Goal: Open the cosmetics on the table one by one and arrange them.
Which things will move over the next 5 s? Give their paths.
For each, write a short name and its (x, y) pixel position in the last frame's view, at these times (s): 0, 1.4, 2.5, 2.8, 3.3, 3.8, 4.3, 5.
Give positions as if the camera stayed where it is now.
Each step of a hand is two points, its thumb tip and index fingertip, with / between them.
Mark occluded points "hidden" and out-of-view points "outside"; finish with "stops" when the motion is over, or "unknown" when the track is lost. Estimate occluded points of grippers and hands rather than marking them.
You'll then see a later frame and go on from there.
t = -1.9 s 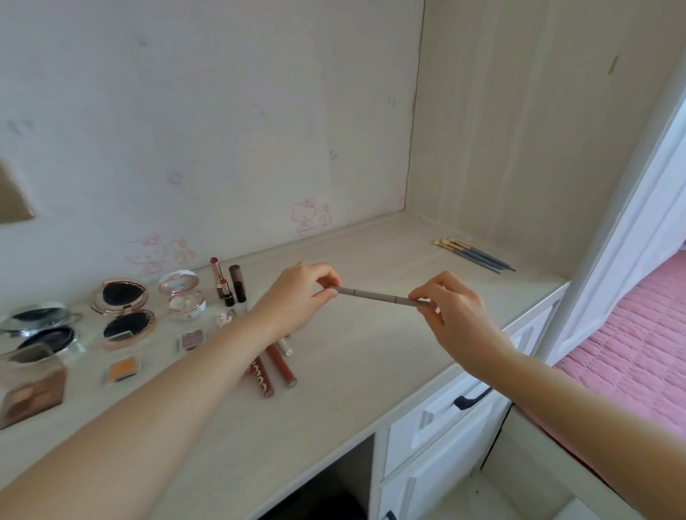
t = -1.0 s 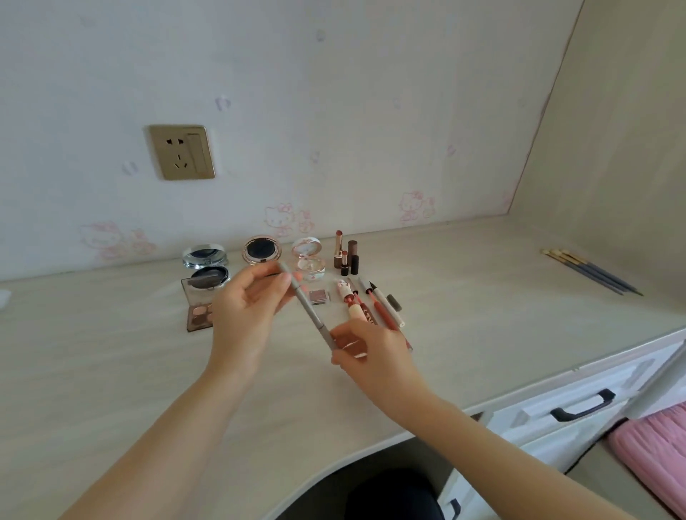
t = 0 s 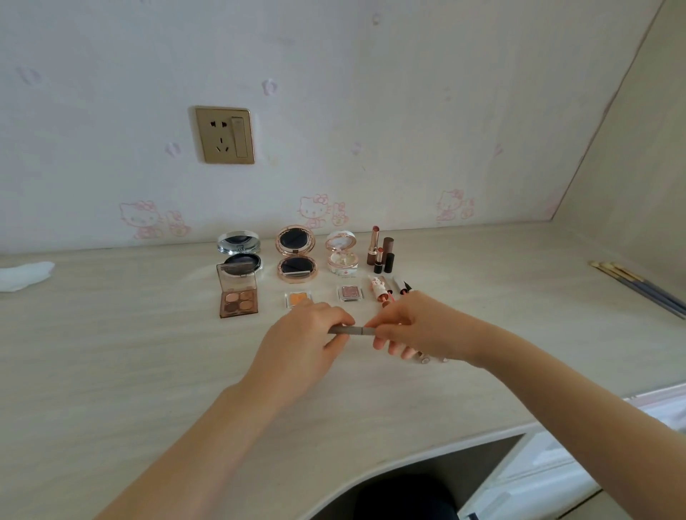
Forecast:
gray eyebrow pencil: (334, 329) (306, 329) (434, 340) (468, 331) (474, 331) (466, 325) (433, 316) (429, 315)
small gray pencil cap: (374, 331) (383, 331) (464, 325) (479, 311) (475, 315) (476, 315) (444, 311) (436, 312)
left hand: (351, 327)/(359, 316) (322, 326)/(330, 320) (460, 321)/(457, 309) (468, 308)/(465, 299) (501, 337)/(490, 320) (506, 348)/(486, 313) (462, 333)/(454, 310) (456, 333)/(447, 309)
right hand: (376, 327)/(365, 338) (385, 336)/(379, 325) (473, 332)/(464, 315) (488, 316)/(477, 300) (487, 316)/(475, 295) (483, 318)/(473, 305) (457, 316)/(443, 305) (452, 315)/(435, 305)

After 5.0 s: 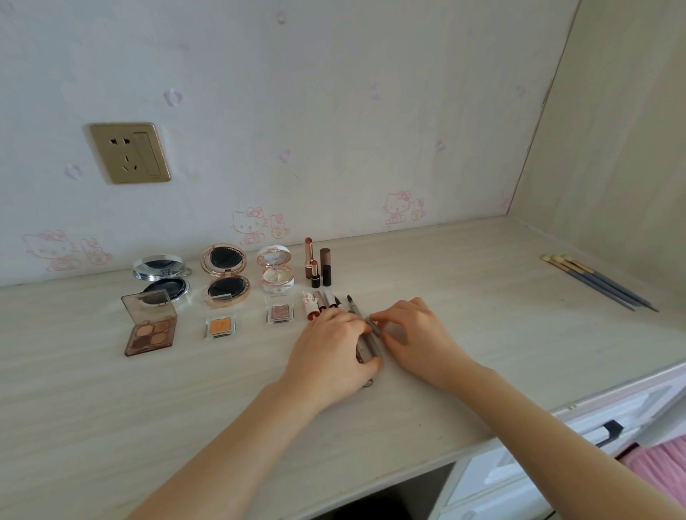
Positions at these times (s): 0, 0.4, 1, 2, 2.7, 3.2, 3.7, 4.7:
bunch of gray and gold makeup brushes: (587, 282) (587, 282) (587, 282) (571, 287) (528, 263) (530, 279) (526, 279) (497, 262)
bunch of gray and gold makeup brushes: (606, 282) (606, 282) (606, 282) (600, 286) (600, 284) (601, 285) (607, 282) (586, 282)
left hand: (384, 351)/(378, 324) (392, 329)/(389, 306) (508, 305)/(512, 293) (588, 279)/(575, 275) (537, 261)/(534, 259) (579, 272)/(549, 268) (558, 278)/(547, 273) (502, 258)/(514, 261)
right hand: (386, 329)/(369, 319) (412, 323)/(399, 306) (555, 303)/(542, 292) (614, 277)/(606, 283) (608, 280)/(614, 282) (602, 282)/(605, 287) (606, 280)/(613, 272) (585, 279)/(586, 276)

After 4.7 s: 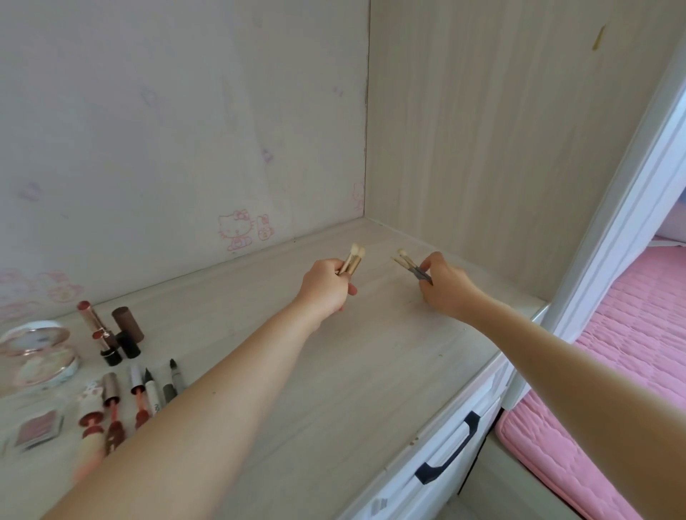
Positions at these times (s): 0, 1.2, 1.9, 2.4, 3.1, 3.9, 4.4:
bunch of gray and gold makeup brushes: (339, 279) outside outside outside outside outside outside
bunch of gray and gold makeup brushes: (427, 279) outside outside outside outside outside outside
left hand: (342, 273)/(355, 274) outside outside outside outside outside outside
right hand: (423, 277)/(426, 273) (106, 446)/(92, 489) outside outside outside outside outside

